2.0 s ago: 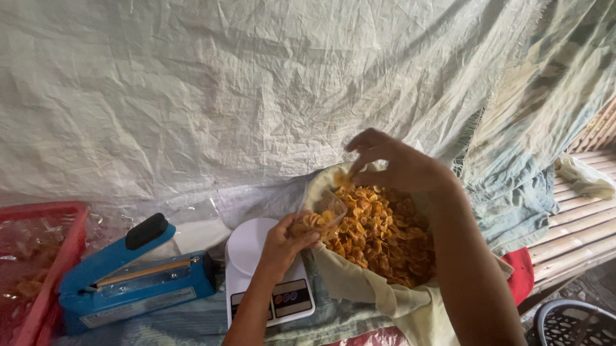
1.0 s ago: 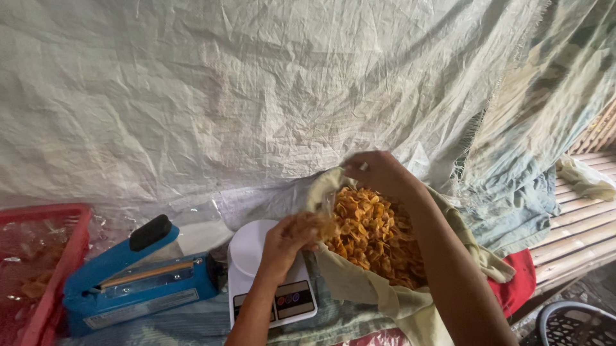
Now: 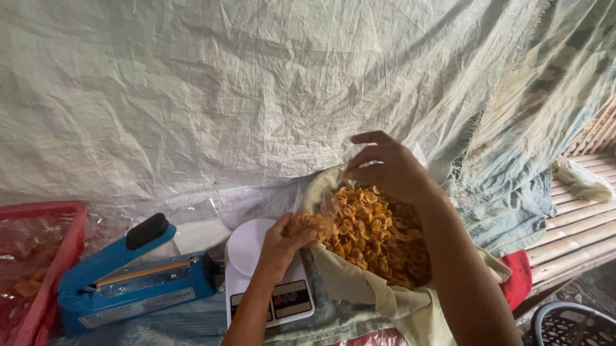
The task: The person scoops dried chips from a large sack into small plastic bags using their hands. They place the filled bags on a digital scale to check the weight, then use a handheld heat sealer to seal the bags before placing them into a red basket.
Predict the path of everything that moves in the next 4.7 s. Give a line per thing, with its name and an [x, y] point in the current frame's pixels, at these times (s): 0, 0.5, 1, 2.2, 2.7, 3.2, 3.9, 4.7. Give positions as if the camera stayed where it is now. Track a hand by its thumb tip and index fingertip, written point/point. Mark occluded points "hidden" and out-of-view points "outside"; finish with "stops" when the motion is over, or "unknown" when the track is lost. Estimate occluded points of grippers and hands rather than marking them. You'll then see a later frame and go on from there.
small clear plastic bag of chips: [320, 219] [312, 223] [302, 224] [312, 225] [308, 216] [258, 240] [264, 247] [264, 247]
left hand: [312, 230]/[308, 219] [317, 239]/[311, 215] [307, 228]/[304, 212] [301, 222]/[307, 216] [252, 208]/[254, 194] [231, 214]/[230, 198] [231, 217]/[232, 204] [236, 218]/[237, 207]
right hand: [353, 175]/[353, 171] [323, 192]/[307, 191] [363, 233]/[371, 227] [324, 196]/[310, 191] [306, 187]/[298, 186] [272, 232]/[265, 236] [302, 192]/[298, 186] [346, 211]/[347, 206]

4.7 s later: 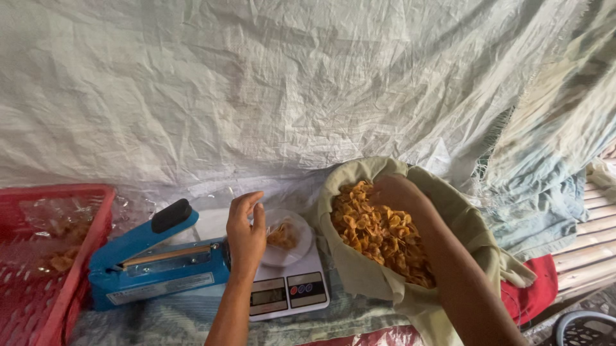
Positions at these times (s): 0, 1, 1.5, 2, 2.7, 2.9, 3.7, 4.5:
small clear plastic bag of chips: [282, 235] [282, 235] [282, 235] [282, 235] [282, 235] [282, 235] [282, 235] [292, 227]
left hand: [260, 204]/[262, 193] [265, 205]/[268, 196] [283, 209]/[283, 199] [286, 209]/[287, 199] [286, 211]/[287, 200] [285, 211]/[286, 201] [286, 211]/[287, 200] [295, 239]/[283, 235]
right hand: [369, 205]/[370, 200] [361, 213]/[361, 210] [401, 238]/[413, 227] [386, 212]/[394, 194] [391, 199]/[391, 187] [397, 190]/[394, 183] [415, 214]/[417, 207] [305, 243]/[306, 238]

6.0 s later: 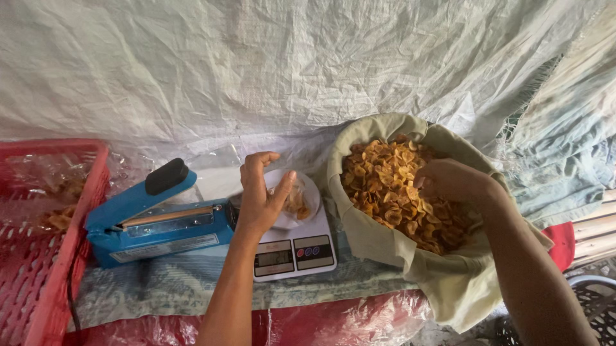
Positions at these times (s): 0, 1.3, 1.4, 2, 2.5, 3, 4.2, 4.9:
small clear plastic bag of chips: [297, 202] [302, 191] [293, 190] [295, 182] [299, 186] [293, 183] [289, 183] [299, 168]
left hand: [294, 175]/[278, 156] [289, 188]/[278, 181] [283, 180]/[267, 178] [301, 192]/[299, 172] [278, 172]/[293, 163] [269, 169]/[276, 166] [260, 162]/[267, 164] [258, 160]/[262, 147]
right hand: [419, 191]/[413, 184] [313, 185]/[315, 178] [315, 180]/[312, 172] [319, 170]/[316, 132] [314, 165]/[308, 152] [314, 157]/[307, 142] [322, 143]/[301, 142] [325, 145]/[288, 162]

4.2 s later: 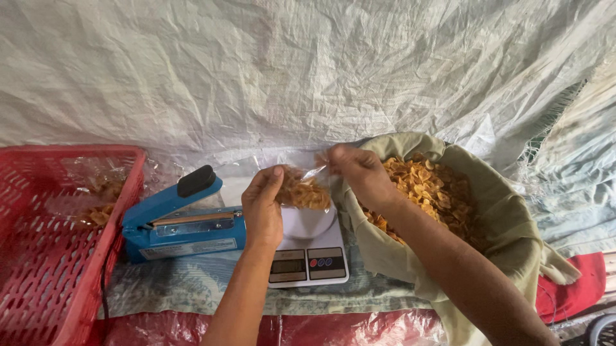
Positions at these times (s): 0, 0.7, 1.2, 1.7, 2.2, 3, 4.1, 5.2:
small clear plastic bag of chips: [304, 188] [314, 176] [316, 171] [312, 184] [312, 186] [320, 227] [302, 198] [198, 212]
left hand: [278, 168]/[285, 170] [277, 166]/[281, 155] [304, 178]/[292, 155] [287, 163]/[295, 163] [285, 170]/[286, 168] [315, 181]/[319, 184] [299, 184]/[290, 171] [200, 224]/[166, 219]
right hand: [337, 152]/[317, 151] [339, 154]/[304, 170] [341, 153]/[328, 138] [338, 152]/[325, 150] [324, 161]/[324, 161] [354, 191]/[292, 208] [305, 170]/[299, 164] [189, 191]/[179, 184]

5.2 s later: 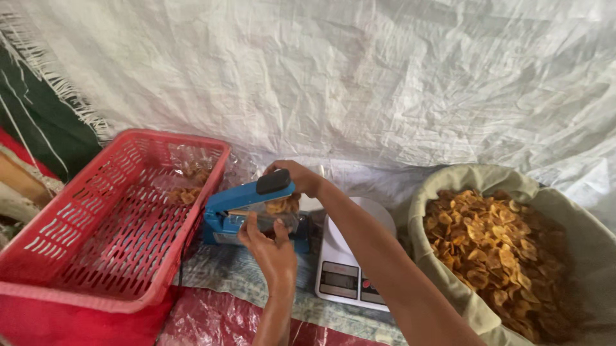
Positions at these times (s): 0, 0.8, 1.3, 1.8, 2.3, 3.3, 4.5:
small clear plastic bag of chips: [277, 209] [269, 211] [267, 210] [265, 214] stops
right hand: [272, 188]/[265, 179] [268, 202]/[260, 185] [280, 145]/[275, 143] [248, 197]/[240, 188] [264, 206]/[254, 197] [267, 207]/[257, 201] [269, 207]/[258, 199]

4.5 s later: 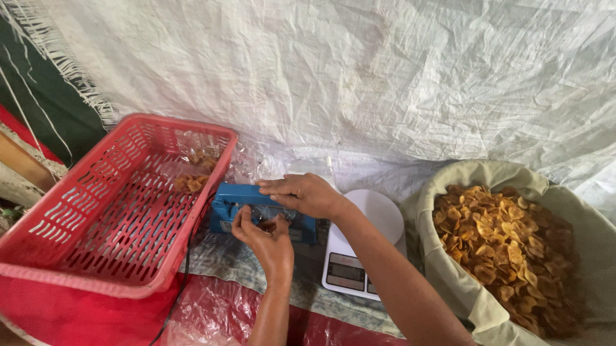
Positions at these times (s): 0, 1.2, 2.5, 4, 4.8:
small clear plastic bag of chips: [269, 211] [271, 213] [355, 149] [361, 189] [366, 209]
left hand: [280, 217]/[248, 205] [279, 219]/[246, 206] [340, 199]/[313, 181] [353, 184]/[362, 181] [372, 195]/[376, 183]
right hand: [275, 200]/[264, 192] [266, 190]/[257, 182] [361, 157]/[352, 154] [369, 185]/[362, 176] [404, 195]/[359, 187]

